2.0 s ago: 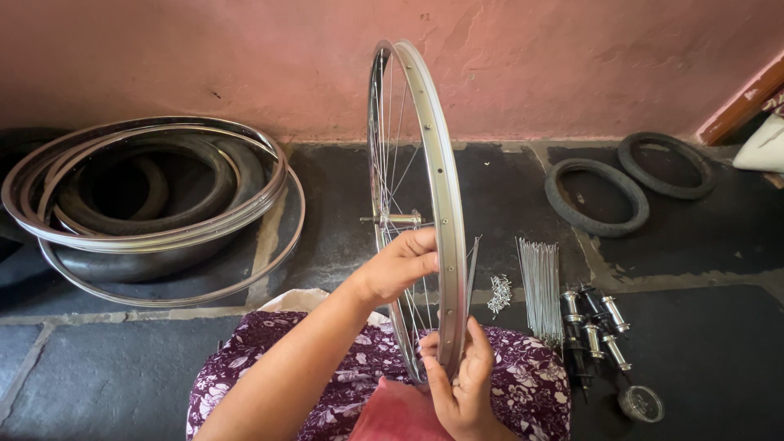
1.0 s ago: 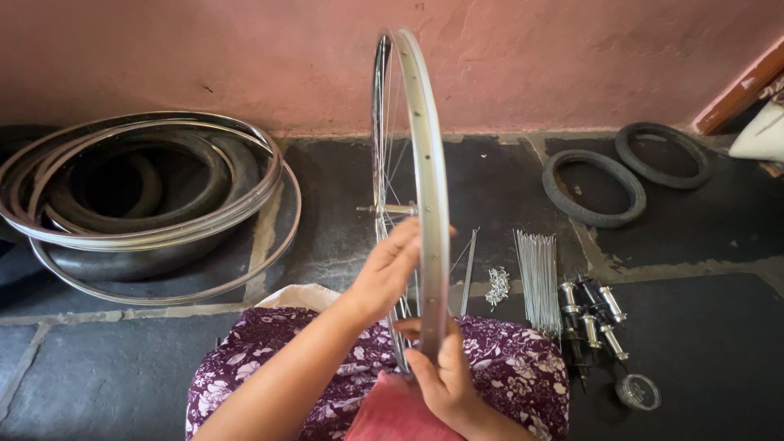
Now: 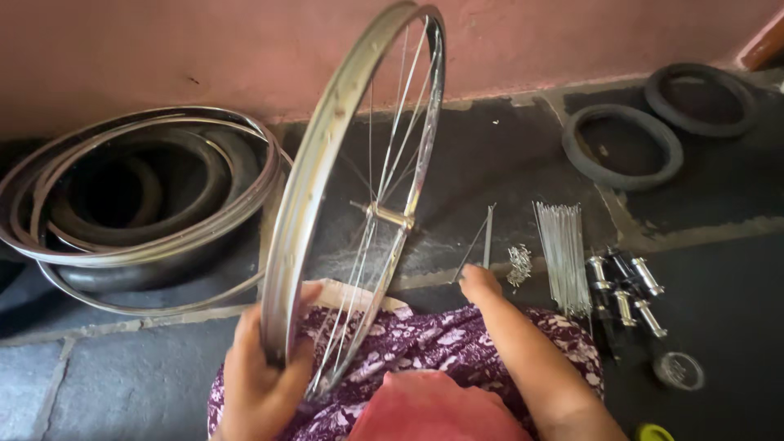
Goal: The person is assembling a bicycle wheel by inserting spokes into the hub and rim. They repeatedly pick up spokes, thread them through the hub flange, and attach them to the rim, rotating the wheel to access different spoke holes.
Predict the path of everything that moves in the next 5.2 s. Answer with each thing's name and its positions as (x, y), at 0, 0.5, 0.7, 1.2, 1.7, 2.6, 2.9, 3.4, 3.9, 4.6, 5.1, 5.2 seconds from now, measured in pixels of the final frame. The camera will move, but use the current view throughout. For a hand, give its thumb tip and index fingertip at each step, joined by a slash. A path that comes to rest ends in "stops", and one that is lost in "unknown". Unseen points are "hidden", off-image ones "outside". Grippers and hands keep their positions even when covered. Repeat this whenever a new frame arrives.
silver bicycle wheel with hub and spokes: (383, 214) (368, 214) (364, 210) (342, 193) (345, 198) (353, 200) (354, 201) (364, 203) (375, 206) (370, 211) (362, 210) (361, 210)
thin metal spoke: (472, 249) (474, 219) (476, 223) (471, 233) (436, 268) (436, 277) (434, 274) (361, 222) (320, 223) (279, 211) (298, 198) (294, 203)
left hand: (304, 347)/(288, 302) (274, 387)/(247, 344) (268, 375)/(251, 336) (220, 291)/(196, 251) (207, 312)/(191, 260) (221, 310)/(206, 263) (224, 313)/(209, 266) (270, 314)/(248, 276) (259, 257)/(275, 237) (247, 180)/(249, 181) (236, 146)/(229, 155) (279, 145)/(256, 155)
right hand: (458, 277)/(460, 272) (460, 275)/(461, 280) (458, 275)/(459, 281) (498, 291)/(493, 277) (497, 306)/(488, 291) (503, 303)/(491, 286) (500, 299)/(488, 284) (457, 225)/(440, 216) (392, 218)/(404, 194) (378, 221)/(399, 189) (371, 222)/(386, 201) (370, 223)/(384, 202)

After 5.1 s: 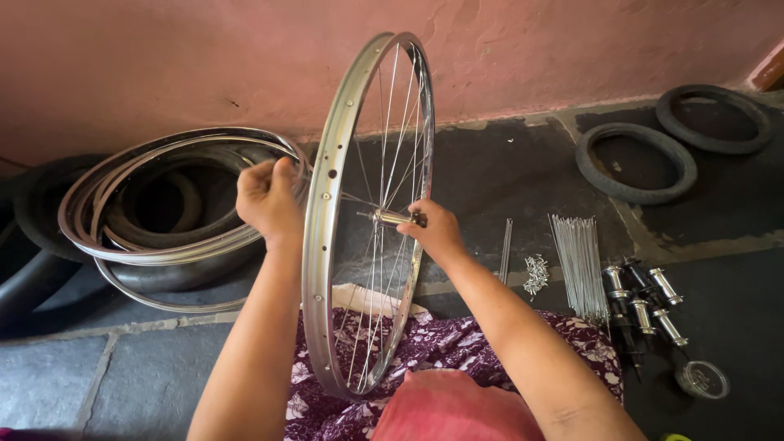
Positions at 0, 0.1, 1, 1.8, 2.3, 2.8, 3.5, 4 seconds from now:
silver bicycle wheel with hub and spokes: (387, 217) (386, 216) (390, 213) (385, 218) (377, 205) (394, 186) (400, 193) (428, 208)
left hand: (282, 154)/(275, 162) (323, 152)/(303, 161) (336, 172)/(352, 149) (348, 355)/(363, 320) (298, 280)/(306, 257) (307, 240)/(324, 217) (389, 238)/(388, 221) (463, 267)/(479, 238)
right hand: (395, 227)/(409, 208) (394, 228)/(407, 210) (401, 223)/(403, 209) (405, 227)/(401, 213) (536, 275)/(530, 274) (530, 291)/(521, 286) (480, 290)/(477, 287) (468, 361)/(468, 349)

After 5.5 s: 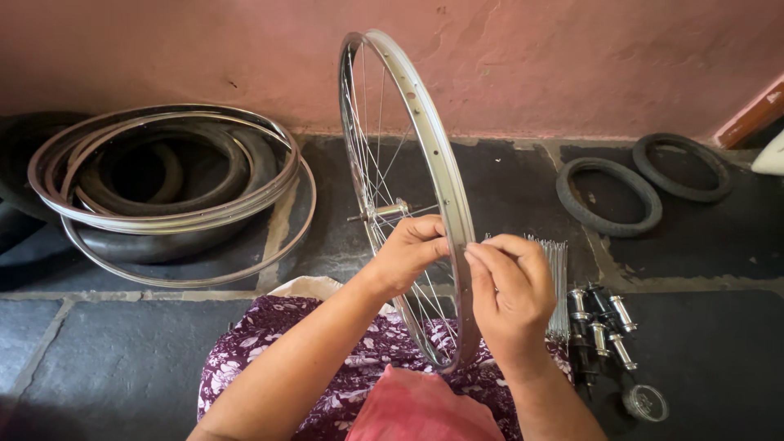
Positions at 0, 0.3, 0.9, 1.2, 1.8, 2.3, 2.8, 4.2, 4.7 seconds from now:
left hand: (453, 244)/(458, 247) (456, 244)/(459, 248) (453, 251)/(458, 238) (456, 241)/(472, 242) (450, 248)/(461, 246) (449, 241)/(464, 248) (455, 243)/(466, 242) (418, 218)/(422, 195) (446, 294)/(446, 291)
right hand: (474, 253)/(476, 245) (470, 246)/(470, 239) (475, 263)/(468, 250) (475, 264)/(466, 243) (446, 338)/(491, 300) (442, 340)/(480, 303) (441, 339)/(471, 300) (428, 344)/(458, 304) (425, 345)/(450, 303)

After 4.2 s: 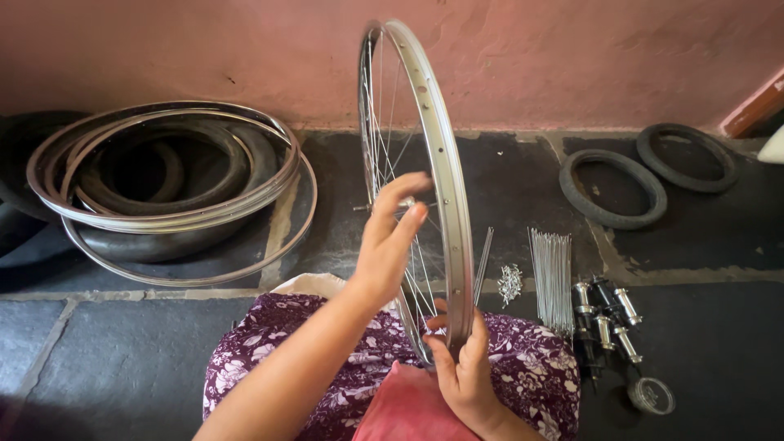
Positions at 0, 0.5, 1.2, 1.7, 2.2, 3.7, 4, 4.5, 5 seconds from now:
silver bicycle wheel with hub and spokes: (402, 203) (402, 204) (385, 200) (381, 197) (381, 202) (380, 193) (372, 193) stops
thin metal spoke: hidden hidden hidden hidden hidden (489, 189) (460, 186) (461, 180) (449, 191)
left hand: (420, 214)/(424, 190) (449, 290)/(449, 287) (418, 271)/(369, 213) (361, 255)/(329, 196) (316, 316)/(318, 261) (285, 321)/(292, 278) (274, 319)/(276, 272) (267, 314)/(275, 266) (264, 308)/(271, 258)
right hand: (432, 341)/(462, 300) (429, 342)/(454, 299) (371, 367)/(371, 333) (347, 372)/(344, 349) (376, 319)/(366, 316) (497, 222)/(491, 215) (514, 213)/(498, 212) (520, 214)/(498, 204) (540, 213)/(514, 214)

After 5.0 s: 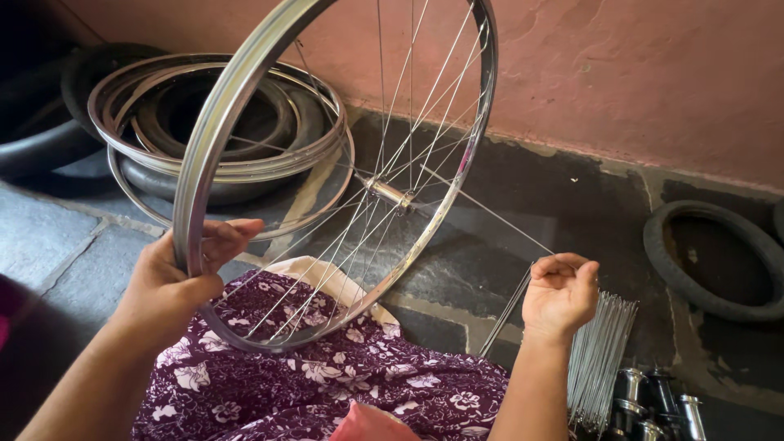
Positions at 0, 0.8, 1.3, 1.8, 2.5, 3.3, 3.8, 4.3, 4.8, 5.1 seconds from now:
silver bicycle wheel with hub and spokes: (380, 190) (380, 189) (380, 190) (381, 191) (381, 190) (390, 203) (383, 200) (370, 195) stops
thin metal spoke: (488, 211) (478, 230) (479, 230) (479, 231) (437, 214) (341, 195) (301, 180) (286, 164) (287, 169) (290, 174)
left hand: (214, 289)/(237, 236) (217, 291)/(237, 240) (217, 293)/(236, 241) (217, 293)/(236, 243) (227, 296)/(246, 248) (290, 156)/(308, 160) (248, 149)/(253, 156) (292, 127)/(230, 120) (259, 139)/(267, 132) (256, 148)/(291, 121)
right hand: (600, 269)/(565, 260) (592, 264)/(558, 263) (594, 263)/(559, 264) (591, 261)/(558, 263) (513, 238)/(512, 237) (395, 220)/(435, 200) (385, 217)/(410, 201) (375, 210)/(397, 196) stops

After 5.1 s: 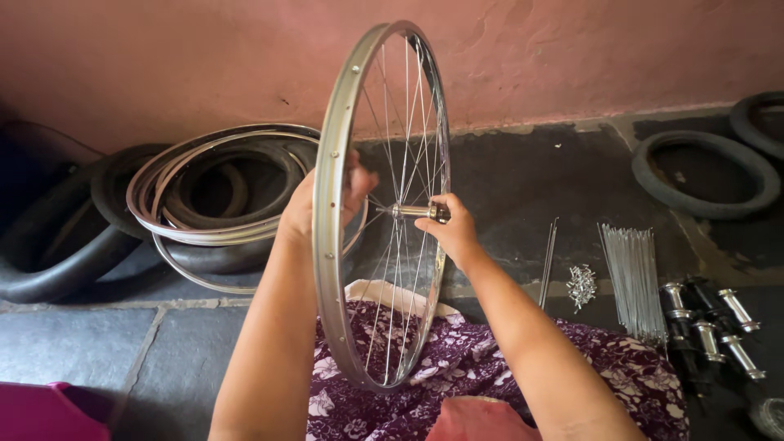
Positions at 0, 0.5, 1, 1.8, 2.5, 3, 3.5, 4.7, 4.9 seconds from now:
silver bicycle wheel with hub and spokes: (404, 211) (419, 209) (424, 206) (441, 201) (447, 185) (441, 192) (461, 206) (452, 210) (448, 211)
small silver spoke nipple: hidden hidden hidden hidden hidden hidden hidden (561, 266) (543, 263)
left hand: (338, 187)/(356, 158) (344, 353)/(366, 315) (378, 340)/(370, 308) (370, 272)/(377, 253) (370, 257)/(389, 220) (437, 260)/(448, 245) (501, 272)/(527, 256) (521, 255)/(526, 257) (513, 257)/(521, 257)
right hand: (415, 222)/(430, 199) (429, 219)/(445, 193) (431, 251)/(419, 241) (570, 272)/(573, 273) (572, 271)/(570, 274) (529, 310)/(518, 315) (491, 368)/(484, 365) (568, 269)/(578, 256) (552, 264)/(553, 255)

